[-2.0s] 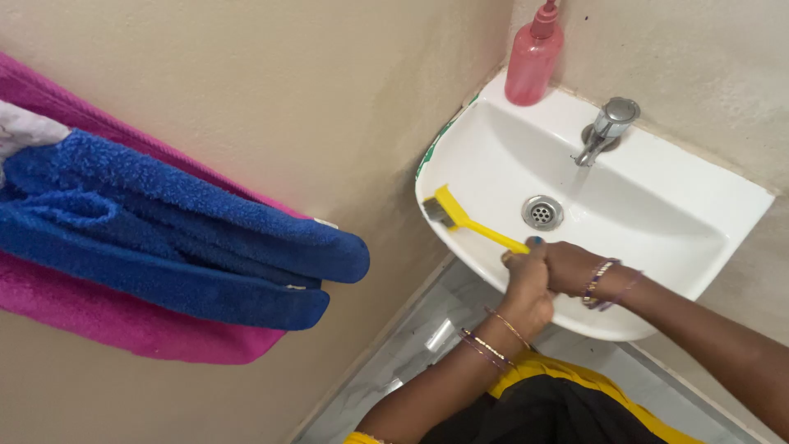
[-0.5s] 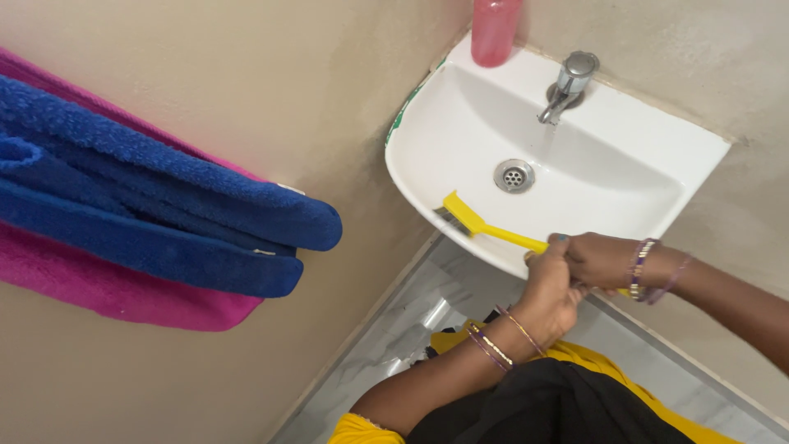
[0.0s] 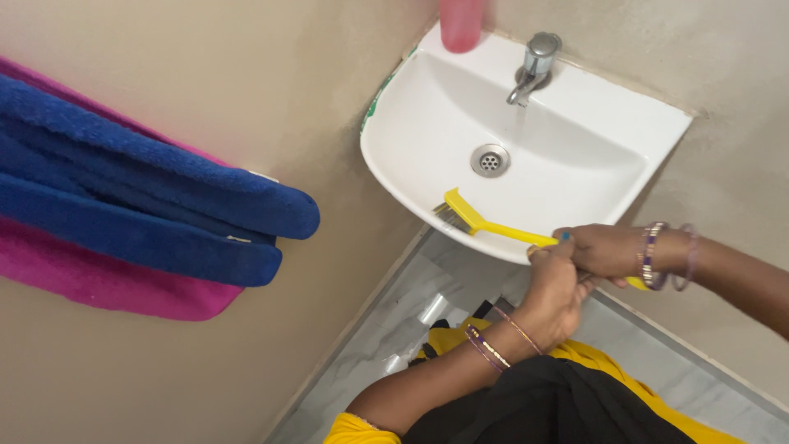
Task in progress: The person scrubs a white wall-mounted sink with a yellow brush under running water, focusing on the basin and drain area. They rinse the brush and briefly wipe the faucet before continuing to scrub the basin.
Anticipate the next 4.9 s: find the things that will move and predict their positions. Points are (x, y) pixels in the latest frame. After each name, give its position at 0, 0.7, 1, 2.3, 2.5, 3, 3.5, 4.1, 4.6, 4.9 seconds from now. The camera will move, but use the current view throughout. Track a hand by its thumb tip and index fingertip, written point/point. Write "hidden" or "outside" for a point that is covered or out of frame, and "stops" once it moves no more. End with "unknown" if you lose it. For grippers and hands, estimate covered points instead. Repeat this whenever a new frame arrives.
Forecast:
yellow scrub brush: (492, 227) (556, 252) (595, 235) (457, 187) (446, 165) (467, 169) (468, 157) (485, 155) (505, 159) (518, 162)
left hand: (568, 233)/(580, 243) (649, 268)/(671, 276) (665, 240)/(695, 241) (498, 192)/(513, 186) (482, 175)/(492, 170) (499, 182)/(509, 181) (499, 172)/(506, 170) (516, 173)/(526, 171) (529, 176)/(542, 176) (536, 177)/(551, 178)
right hand: (568, 258)/(551, 253) (643, 289)/(625, 279) (665, 265)/(672, 259) (500, 208)/(495, 199) (483, 197)/(484, 188) (495, 210)/(500, 196) (490, 189)/(498, 187) (508, 186)/(516, 181) (520, 194)/(529, 181) (530, 188)/(541, 181)

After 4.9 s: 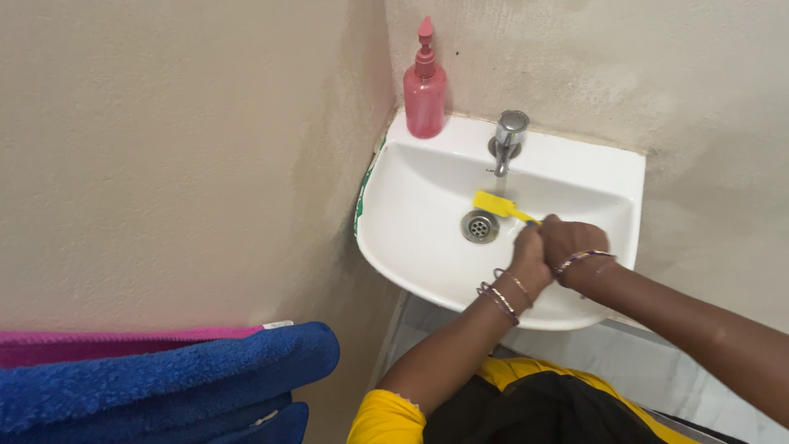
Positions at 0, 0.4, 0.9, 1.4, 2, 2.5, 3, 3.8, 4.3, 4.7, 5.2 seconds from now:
yellow scrub brush: (518, 213) (514, 217) (506, 242) (532, 250) (577, 253) (585, 249) (568, 264) (590, 230) (615, 218) (636, 212) (641, 211)
left hand: (534, 220)/(549, 218) (541, 219)/(547, 219) (540, 239)/(550, 239) (559, 250)/(571, 248) (598, 249)/(610, 246) (604, 240)/(620, 241) (594, 252)/(610, 255) (605, 223)/(619, 225) (622, 214)/(635, 214) (651, 205)/(667, 204) (653, 205)/(669, 204)
right hand: (546, 244)/(554, 233) (555, 238)/(567, 232) (553, 252)/(564, 256) (579, 265)/(588, 262) (630, 273)/(642, 271) (638, 268)/(653, 264) (628, 275)/(642, 271) (643, 243)/(660, 243) (683, 237)/(695, 239) (708, 226)/(732, 236) (711, 224)/(733, 230)

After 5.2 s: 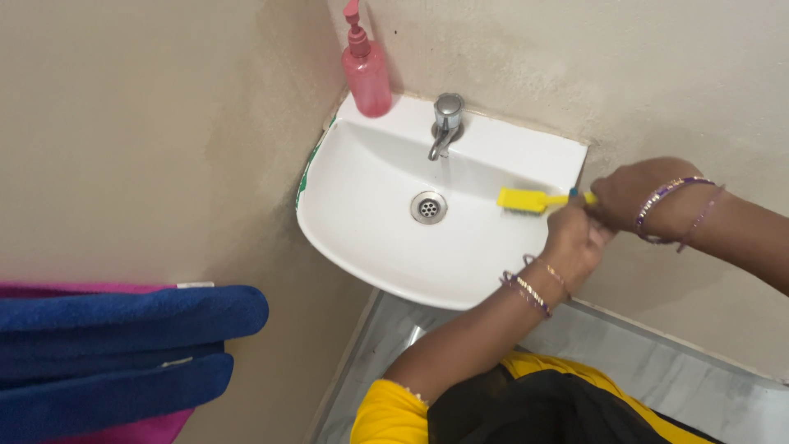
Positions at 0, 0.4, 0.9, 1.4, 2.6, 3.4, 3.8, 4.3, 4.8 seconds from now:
yellow scrub brush: (554, 200) (530, 216) (525, 221) (529, 222) (526, 235) (488, 259) (476, 255) (466, 249) (446, 253)
left hand: (576, 197)/(592, 196) (547, 206)/(564, 206) (544, 209)/(558, 209) (581, 230)/(581, 208) (578, 239)/(578, 228) (530, 270)/(529, 263) (512, 261)/(510, 251) (507, 253)/(506, 250) (487, 259)/(489, 258)
right hand: (594, 210)/(619, 217) (568, 223)/(590, 225) (564, 229)/(586, 228) (596, 236)/(592, 216) (590, 237)/(590, 228) (551, 267)/(549, 254) (523, 268)/(529, 253) (516, 262)/(517, 243) (499, 265)/(504, 249)

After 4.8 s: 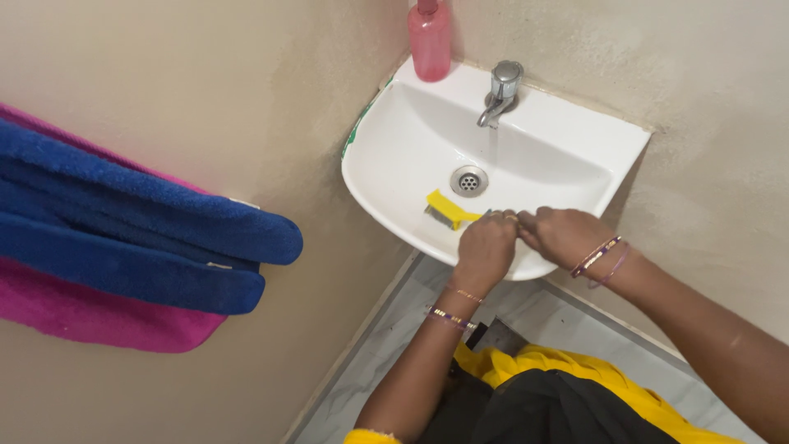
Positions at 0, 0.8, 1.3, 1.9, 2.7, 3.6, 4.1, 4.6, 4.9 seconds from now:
yellow scrub brush: (470, 217) (451, 214) (431, 202) (420, 193) (405, 182) (407, 155) (408, 143) (410, 144) (423, 147)
left hand: (510, 228)/(512, 228) (494, 225)/(495, 225) (467, 219)/(469, 218) (456, 210)/(457, 207) (438, 196)/(441, 192) (435, 174)/(440, 167) (431, 164)/(436, 149) (437, 165)/(441, 155) (452, 168)/(454, 160)
right hand: (521, 235)/(529, 222) (505, 233)/(514, 225) (479, 223)/(485, 215) (464, 216)/(471, 206) (451, 209)/(459, 192) (441, 184)/(449, 163) (438, 173)/(445, 154) (442, 171)/(446, 150) (455, 171)/(460, 154)

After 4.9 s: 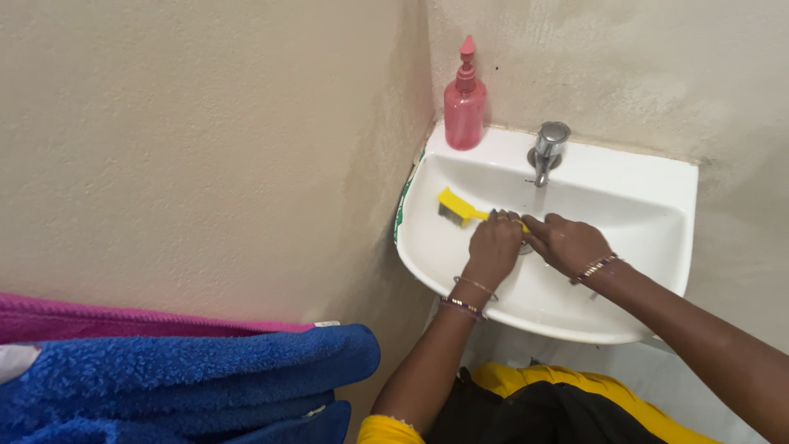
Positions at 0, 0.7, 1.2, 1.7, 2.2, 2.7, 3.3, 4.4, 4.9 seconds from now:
yellow scrub brush: (478, 215) (483, 212) (491, 216) (506, 234) (503, 232) (507, 238) (526, 228) (573, 205) (576, 218)
left hand: (514, 231)/(513, 222) (519, 230)/(516, 229) (523, 238)/(521, 227) (544, 243)/(561, 250) (541, 236)/(552, 244) (564, 246)/(566, 248) (574, 235)/(575, 239) (630, 212)/(631, 213) (635, 218)/(635, 219)
right hand: (525, 238)/(522, 218) (527, 243)/(528, 222) (532, 246)/(535, 228) (562, 287)/(554, 254) (550, 281)/(548, 259) (562, 281)/(564, 258) (582, 271)/(581, 249) (643, 245)/(643, 225) (647, 252)/(630, 224)

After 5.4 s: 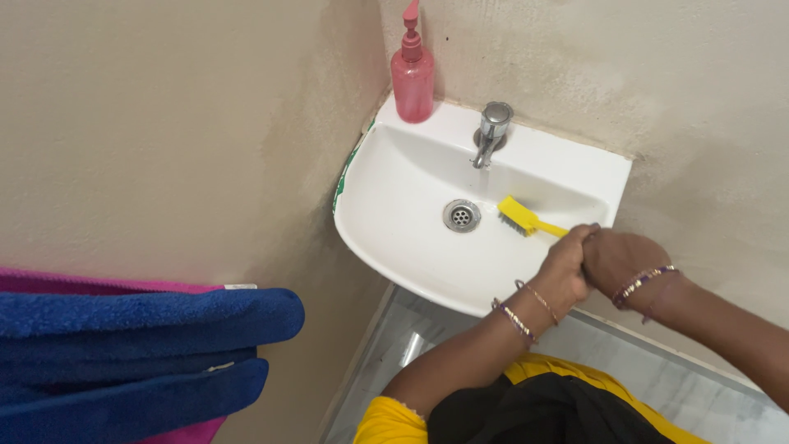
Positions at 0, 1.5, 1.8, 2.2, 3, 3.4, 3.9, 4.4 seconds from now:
yellow scrub brush: (544, 227) (516, 229) (474, 210) (512, 231) (492, 229) (469, 207) (491, 219) (499, 214)
left hand: (595, 226)/(603, 230) (550, 224)/(560, 226) (516, 210)/(523, 212) (548, 224)/(560, 228) (534, 224)/(539, 228) (507, 182)/(521, 177) (526, 215)/(528, 226) (533, 203)/(549, 206)
right hand: (607, 270)/(606, 254) (568, 264)/(562, 242) (527, 242)/(532, 234) (567, 270)/(565, 255) (542, 260)/(547, 253) (521, 223)/(524, 214) (540, 250)/(545, 245) (546, 241)/(552, 238)

